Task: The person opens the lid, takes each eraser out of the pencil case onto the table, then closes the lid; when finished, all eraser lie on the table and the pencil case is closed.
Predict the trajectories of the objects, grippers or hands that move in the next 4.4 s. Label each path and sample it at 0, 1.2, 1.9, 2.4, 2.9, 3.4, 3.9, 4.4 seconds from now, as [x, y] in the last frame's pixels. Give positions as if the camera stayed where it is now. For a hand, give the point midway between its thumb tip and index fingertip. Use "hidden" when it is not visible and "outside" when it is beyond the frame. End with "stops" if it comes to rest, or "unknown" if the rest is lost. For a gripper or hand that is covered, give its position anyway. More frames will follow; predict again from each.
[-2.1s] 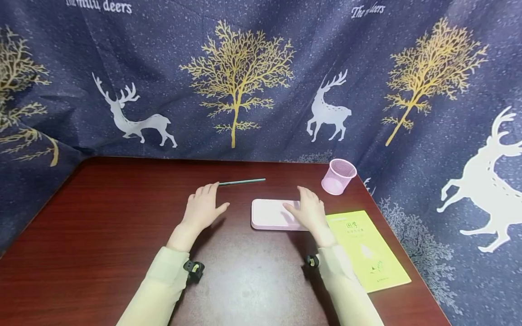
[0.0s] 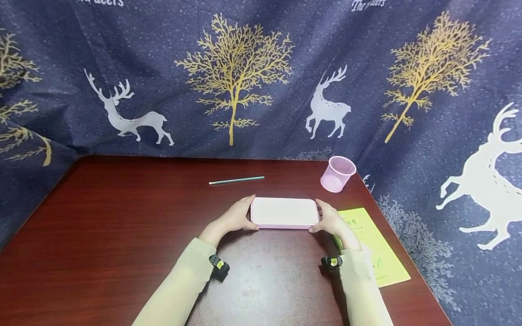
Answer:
left hand: [256, 212] [252, 211] [253, 211] [254, 211] [252, 211] [253, 210] [253, 206] [256, 194]

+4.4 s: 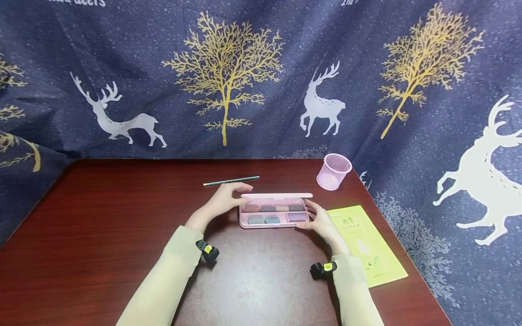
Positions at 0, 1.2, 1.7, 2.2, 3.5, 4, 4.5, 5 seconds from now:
pink pencil case: [275, 211] [273, 201] stops
left hand: [250, 194] [241, 189] [241, 191] [241, 190] [285, 201] [297, 205] stops

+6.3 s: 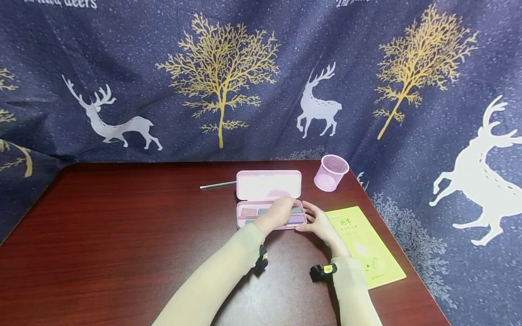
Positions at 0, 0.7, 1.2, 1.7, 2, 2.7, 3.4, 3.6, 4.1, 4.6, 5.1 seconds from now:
gray-green eraser: [297, 209] [294, 208] [281, 208] [245, 204] [230, 207] [229, 211] stops
left hand: [297, 209] [295, 206] [281, 205] [243, 201] [230, 204] [228, 211] [228, 212] [228, 210] [229, 206] [254, 202] [277, 205]

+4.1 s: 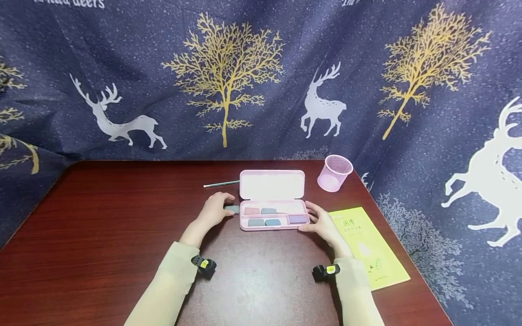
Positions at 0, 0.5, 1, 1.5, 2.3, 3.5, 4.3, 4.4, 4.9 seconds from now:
cream eraser: [283, 210] [283, 210] [283, 210] [283, 210] [286, 210] [286, 210] [285, 209] [284, 209] [270, 205]
left hand: [232, 206] [257, 201] [280, 205] [286, 209] [283, 210] [285, 210] [286, 207] [286, 206] [271, 203]

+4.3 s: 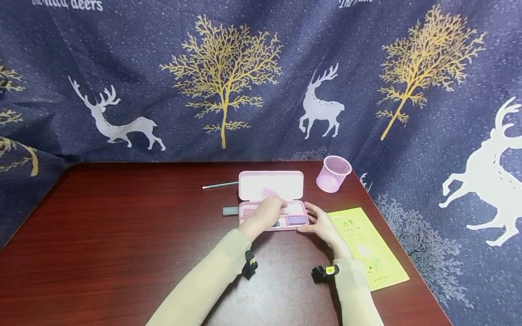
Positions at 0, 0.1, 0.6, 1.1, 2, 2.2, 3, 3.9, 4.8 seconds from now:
cream eraser: [284, 210] [283, 209] [269, 206] [235, 204] [216, 212] stops
left hand: [285, 208] [284, 207] [270, 204] [236, 202] [214, 212] [215, 212] [215, 214] [220, 202] [267, 209]

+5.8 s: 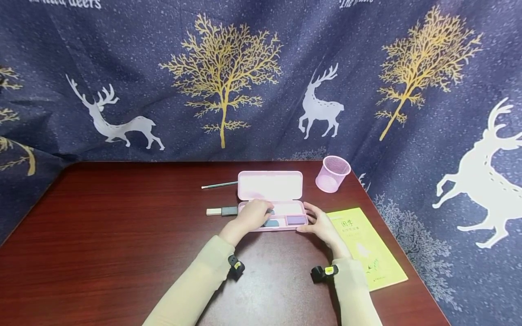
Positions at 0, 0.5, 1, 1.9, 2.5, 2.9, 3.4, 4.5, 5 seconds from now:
blue-gray eraser: [269, 212] [269, 211] [269, 212] [270, 212] [268, 211] [267, 209] [258, 207] [205, 206] [200, 212]
left hand: [272, 212] [271, 211] [270, 210] [270, 211] [271, 209] [270, 206] [259, 207] [204, 204] [200, 209]

